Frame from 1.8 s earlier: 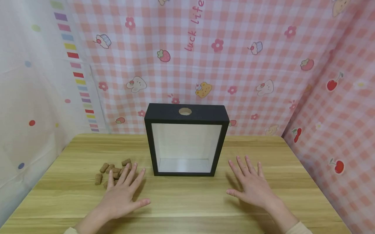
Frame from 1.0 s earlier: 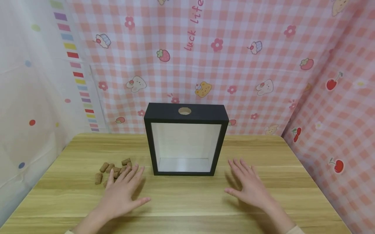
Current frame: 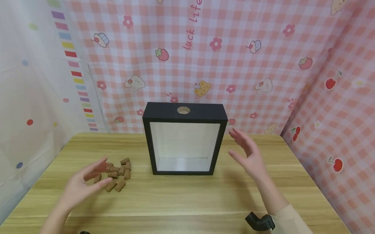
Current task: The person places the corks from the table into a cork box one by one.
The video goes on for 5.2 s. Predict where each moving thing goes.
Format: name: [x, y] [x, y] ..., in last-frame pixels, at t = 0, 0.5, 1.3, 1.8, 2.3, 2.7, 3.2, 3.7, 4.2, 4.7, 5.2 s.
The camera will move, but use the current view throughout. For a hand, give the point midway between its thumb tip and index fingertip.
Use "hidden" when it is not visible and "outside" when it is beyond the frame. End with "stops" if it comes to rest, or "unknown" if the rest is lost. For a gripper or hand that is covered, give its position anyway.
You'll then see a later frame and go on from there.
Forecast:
brown cork: [97, 178] [97, 178] [97, 178] [99, 177] [103, 177] [102, 177] [99, 177] [97, 176] [96, 176] [101, 160] [116, 133]
left hand: [112, 166] [102, 167] [100, 171] [101, 174] [103, 174] [108, 174] [105, 174] [103, 173] [101, 172] [105, 157] [118, 133]
right hand: [229, 139] [227, 122] [215, 116] stops

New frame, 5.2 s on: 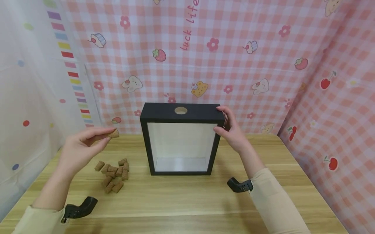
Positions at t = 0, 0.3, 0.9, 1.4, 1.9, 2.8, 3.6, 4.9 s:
brown cork: [114, 134] [129, 120] [170, 107] [180, 104] [182, 110] [192, 159] stops
left hand: [115, 134] [130, 121] [169, 108] [181, 101] [183, 107] [152, 101] [118, 127] [104, 161]

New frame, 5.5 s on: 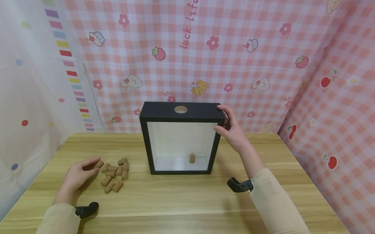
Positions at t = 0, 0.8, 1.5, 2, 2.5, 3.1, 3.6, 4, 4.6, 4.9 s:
brown cork: [99, 165] [95, 166] [93, 166] [102, 150] [120, 139] [131, 110] [164, 101] [180, 104] [181, 159] [181, 159]
left hand: [104, 162] [99, 163] [98, 162] [105, 148] [122, 137] [134, 111] [162, 102] [177, 104] [183, 106] [179, 106]

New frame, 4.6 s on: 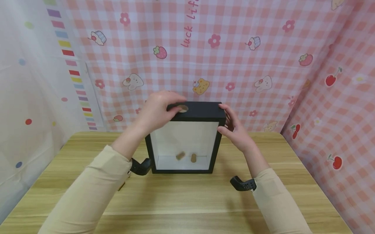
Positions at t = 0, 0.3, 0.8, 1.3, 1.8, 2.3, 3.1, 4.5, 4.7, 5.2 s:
brown cork: [108, 166] [108, 166] [108, 166] [108, 166] [108, 166] [108, 166] [108, 166] [104, 162] [105, 156] [115, 145]
left hand: [184, 105] [180, 105] [152, 101] [129, 116] [118, 141] [111, 156] [113, 161] [108, 158] [110, 154] [119, 143]

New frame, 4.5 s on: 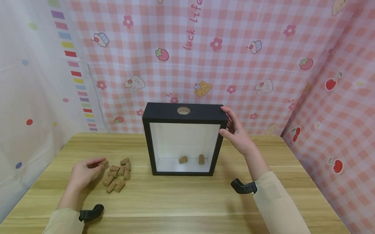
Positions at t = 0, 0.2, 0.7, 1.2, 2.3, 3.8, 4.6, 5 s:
brown cork: [104, 163] [106, 158] [116, 147] [123, 124] [174, 107] [189, 164] stops
left hand: [108, 160] [110, 155] [120, 145] [126, 125] [174, 106] [173, 107] [127, 119] [121, 134]

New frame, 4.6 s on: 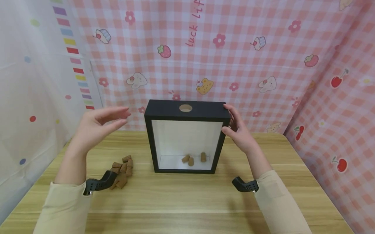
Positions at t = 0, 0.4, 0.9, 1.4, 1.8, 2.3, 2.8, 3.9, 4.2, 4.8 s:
brown cork: [111, 177] [111, 177] [111, 177] [111, 177] [111, 177] [111, 177] [111, 176] [107, 169] [111, 159] [119, 140]
left hand: [129, 116] [123, 131] [118, 152] [111, 164] [109, 168] [112, 172] [114, 174] [110, 167] [113, 158] [120, 140]

